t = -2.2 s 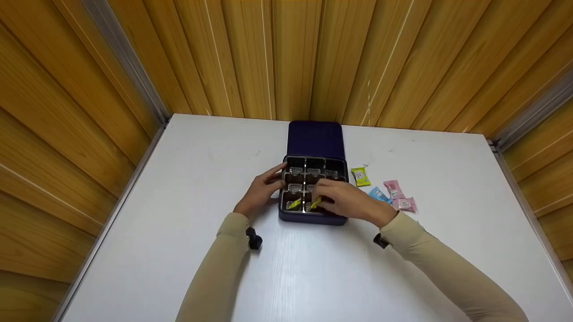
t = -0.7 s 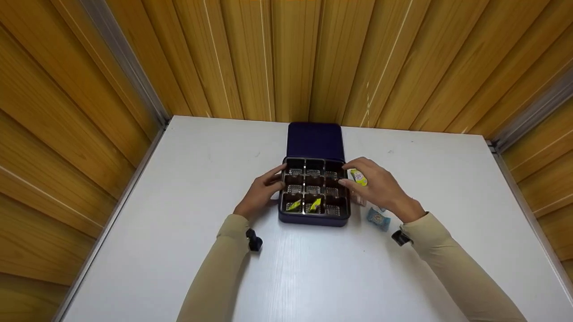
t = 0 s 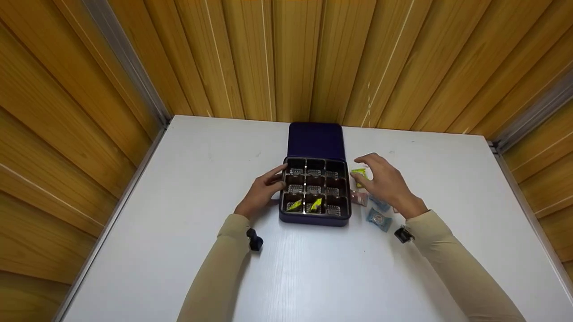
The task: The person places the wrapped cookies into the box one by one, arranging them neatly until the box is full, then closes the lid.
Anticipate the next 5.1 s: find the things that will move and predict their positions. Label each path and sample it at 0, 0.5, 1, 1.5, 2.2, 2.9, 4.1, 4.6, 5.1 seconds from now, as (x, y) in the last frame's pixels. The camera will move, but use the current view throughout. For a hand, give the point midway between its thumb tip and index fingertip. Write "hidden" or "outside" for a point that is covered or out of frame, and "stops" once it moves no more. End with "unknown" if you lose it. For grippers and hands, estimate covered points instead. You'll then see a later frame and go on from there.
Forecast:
right hand: (359, 171) (361, 170) (361, 174) (363, 178) (365, 180) (365, 178) (370, 176) stops

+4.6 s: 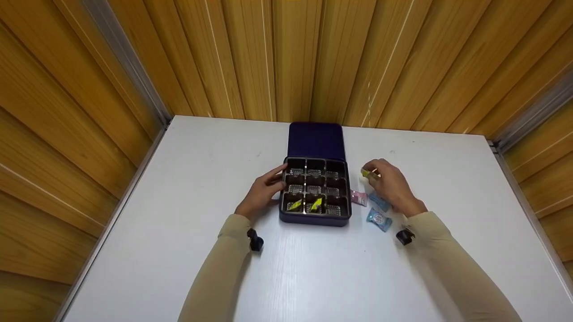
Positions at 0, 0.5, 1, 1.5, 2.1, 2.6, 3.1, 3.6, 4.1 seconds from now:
yellow wrapped cookie: (368, 174) (367, 174) (365, 178) (359, 181) (352, 188) (345, 194) (340, 202) (337, 206) (337, 207)
right hand: (371, 177) (371, 178) (368, 182) (364, 185) (357, 192) (351, 199) (347, 206) (345, 209) (344, 211)

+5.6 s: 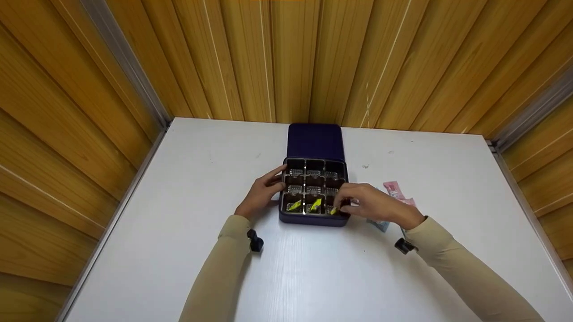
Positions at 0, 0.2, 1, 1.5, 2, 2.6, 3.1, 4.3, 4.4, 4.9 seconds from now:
right hand: (343, 213) (342, 212) (351, 202) (358, 192) (370, 186) (387, 184) (399, 188) (404, 205) stops

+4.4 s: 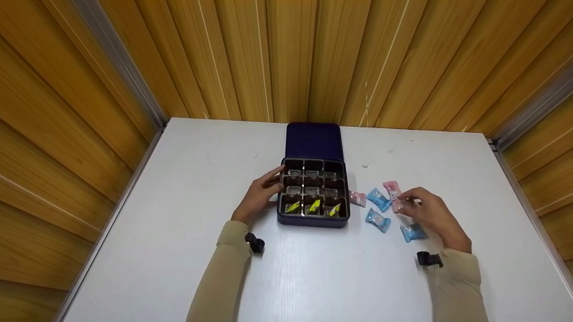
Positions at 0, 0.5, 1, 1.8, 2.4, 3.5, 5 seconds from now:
pink wrapped cookie: (401, 206) (402, 206) (401, 202) (404, 202) (403, 200) (387, 190) (360, 183)
right hand: (403, 206) (404, 210) (405, 207) (406, 206) (406, 203) (394, 191) (367, 184)

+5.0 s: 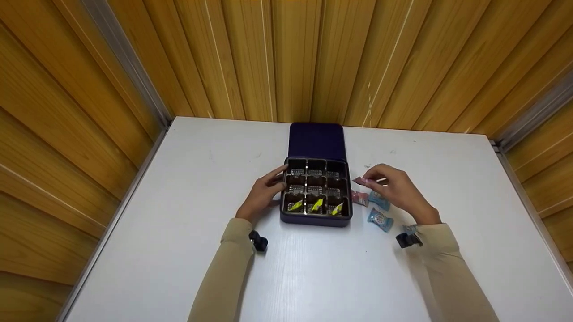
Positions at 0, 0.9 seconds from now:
pink wrapped cookie: (364, 182) (350, 179)
right hand: (370, 184) (356, 183)

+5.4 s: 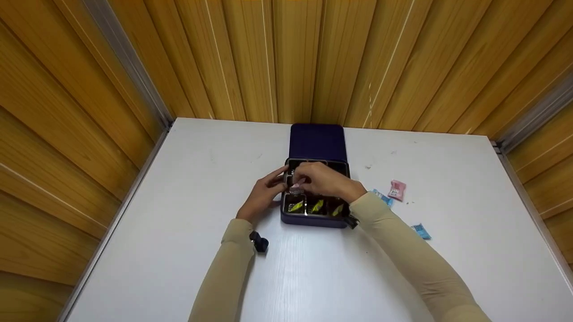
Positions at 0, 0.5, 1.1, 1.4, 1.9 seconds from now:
right hand: (301, 190) (300, 191) (303, 187) (305, 185) (313, 184)

